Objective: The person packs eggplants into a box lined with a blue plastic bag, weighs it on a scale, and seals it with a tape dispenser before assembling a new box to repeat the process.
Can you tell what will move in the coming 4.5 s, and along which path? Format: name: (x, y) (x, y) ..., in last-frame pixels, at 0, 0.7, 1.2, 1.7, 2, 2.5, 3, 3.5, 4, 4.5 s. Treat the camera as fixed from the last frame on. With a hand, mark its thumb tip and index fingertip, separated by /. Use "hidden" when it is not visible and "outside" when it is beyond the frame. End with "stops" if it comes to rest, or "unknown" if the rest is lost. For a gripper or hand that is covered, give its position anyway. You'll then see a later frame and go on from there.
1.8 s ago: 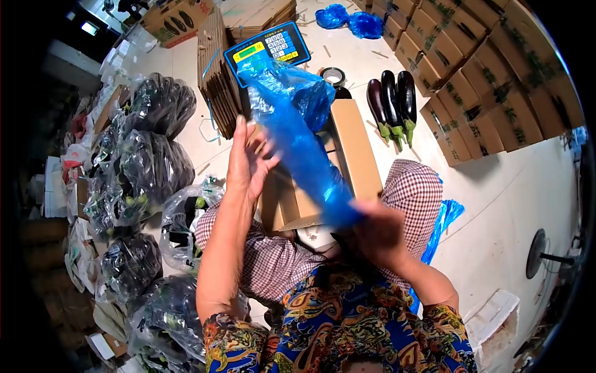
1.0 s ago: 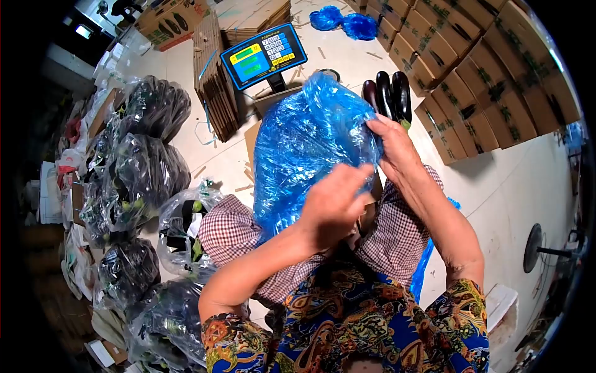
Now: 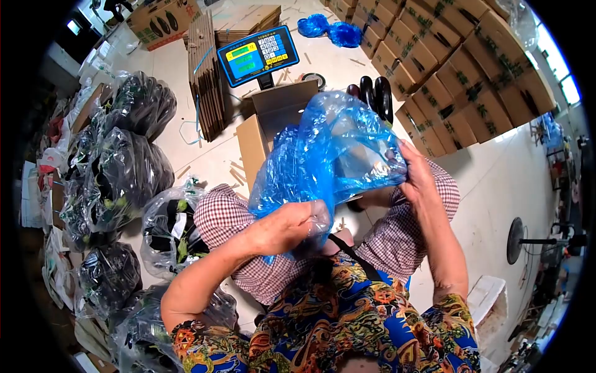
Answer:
blue plastic liner bag: (321, 163) (299, 144) (292, 148) (298, 158) (297, 146) (301, 128) (308, 129) (304, 149) (304, 146) (301, 160)
open cardboard box: (293, 145) (293, 145) (293, 145) (293, 145) (293, 145) (293, 145) (293, 145) (293, 145) (293, 145) (301, 162)
left hand: (317, 221)/(321, 221) (230, 104)/(228, 114) (235, 97)/(233, 107) (234, 153)/(234, 155) (227, 134)/(230, 133) (300, 189)/(299, 157) (277, 202)/(275, 195) (287, 241)/(292, 233) (247, 190)/(249, 167) (263, 195)/(262, 192)
right hand: (399, 141)/(389, 139) (377, 91)/(376, 97) (346, 87)/(349, 94) (368, 131)/(370, 129) (379, 117)/(375, 115) (350, 140)/(347, 123) (366, 142)/(363, 142) (390, 184)/(382, 183) (387, 151)/(389, 151) (342, 161)/(351, 139)

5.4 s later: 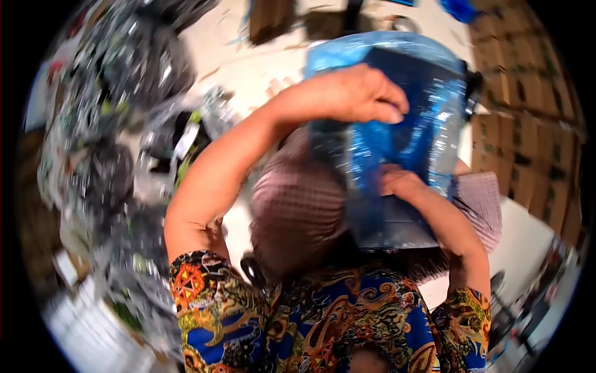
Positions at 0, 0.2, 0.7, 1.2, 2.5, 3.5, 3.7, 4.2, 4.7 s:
blue plastic liner bag: (400, 131) (412, 108) (402, 91) (413, 77) (424, 101) (414, 103) (413, 103) (412, 94) (412, 101)
open cardboard box: (405, 140) (399, 120) (392, 113) stops
slender dark eggplant: hidden (226, 265) (257, 249) (224, 237) (237, 239) stops
plump glossy eggplant: hidden hidden (200, 164) (200, 164) (197, 154) (185, 143) (221, 151) (271, 124) (272, 131)
open clear plastic bag of eggplants: (177, 145) (177, 145) (177, 145) (177, 145) (177, 145) (177, 145) (177, 145) (177, 145) (174, 165)
left hand: (396, 123)/(400, 111) (222, 171)/(231, 161) (270, 251)/(246, 239) (254, 237)/(236, 228) (196, 175)/(181, 159) (162, 168)/(191, 147) (223, 171)/(212, 148) (274, 138)/(258, 129) (148, 157)/(138, 161)
right hand: (386, 190)/(377, 187) (391, 158)/(385, 153) (244, 182)/(239, 177) (378, 191)/(371, 185) (387, 145)/(383, 143) (375, 129)/(372, 132) (371, 132)/(371, 136) (366, 117)/(364, 122) (373, 124)/(375, 129)

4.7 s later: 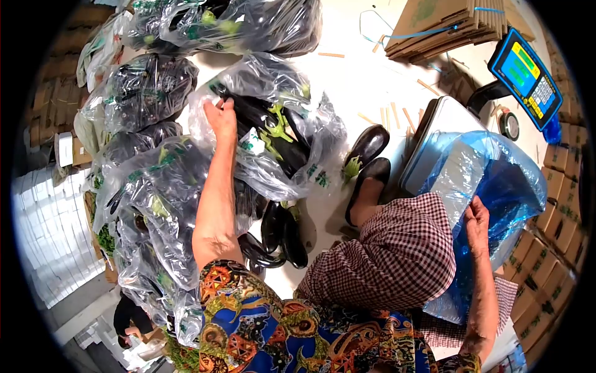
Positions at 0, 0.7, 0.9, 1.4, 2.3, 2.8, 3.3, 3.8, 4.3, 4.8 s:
blue plastic liner bag: (489, 196) (487, 203) (475, 208) (475, 208) (475, 208) (475, 208) (478, 205) (480, 211) (477, 213) (472, 214)
long purple eggplant: (253, 114) (264, 110) (283, 110) (487, 184) (542, 261) (398, 204) (282, 231) hidden hidden hidden
open clear plastic bag of eggplants: (268, 129) (287, 129) stops
left hand: (231, 99)/(215, 96) (280, 116)/(272, 116) (279, 131)/(275, 136) (369, 316)/(383, 284) (548, 270)/(555, 224) (394, 208)/(376, 96) (307, 203)/(304, 194) (311, 95)/(314, 89) (290, 119)/(300, 104) (280, 122)/(288, 101)
right hand: (466, 206)/(465, 212) (463, 217)/(459, 217) (470, 213)/(469, 219) (510, 254)/(494, 208) (505, 306)/(543, 238) (465, 253)/(472, 232) (443, 245)/(448, 235) (445, 248)/(447, 244) (441, 248)/(444, 239) (440, 249)/(443, 242)

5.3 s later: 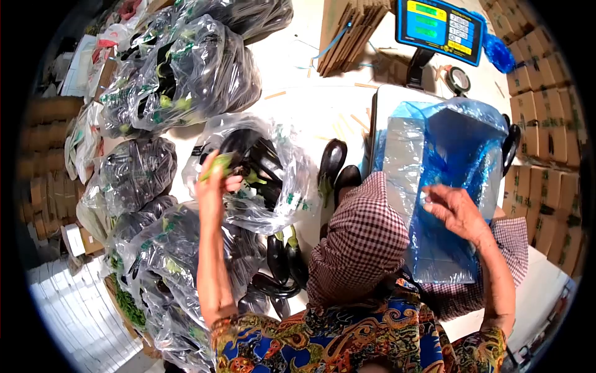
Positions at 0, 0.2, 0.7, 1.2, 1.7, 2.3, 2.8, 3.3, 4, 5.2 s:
large dark eggplant with a scar: (236, 149) (249, 159) (435, 213) (502, 223) (506, 225) (497, 188) (493, 171) (397, 163) (280, 258) (461, 196)
left hand: (219, 164)/(216, 150) (202, 198)/(206, 173) (366, 318)/(403, 309) (490, 236)/(483, 170) (526, 183)/(512, 143) (513, 144)/(500, 97) (488, 83)/(495, 75) (521, 90)/outside (286, 260)/(269, 243) (317, 189)/(320, 188)
right hand: (428, 208)/(428, 193) (423, 210)/(416, 195) (490, 217)/(442, 169) (513, 229)/(494, 191) (527, 209)/(500, 192) (507, 208)/(479, 182) (517, 206)/(491, 161) (480, 193)/(455, 172) (428, 196)/(423, 195) (463, 204)/(463, 197)

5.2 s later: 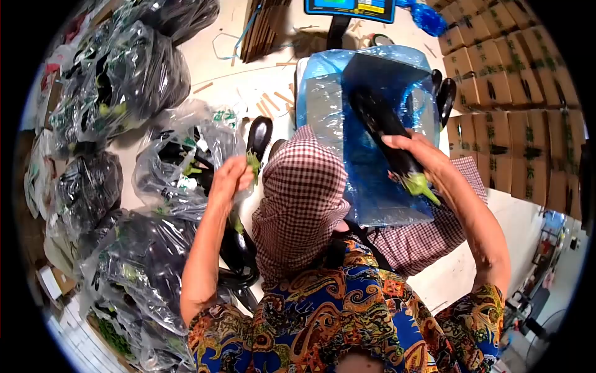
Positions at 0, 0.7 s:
left hand: (242, 160)/(247, 160) (240, 268)/(220, 261)
right hand: (387, 138)/(393, 138) (378, 136)/(374, 135)

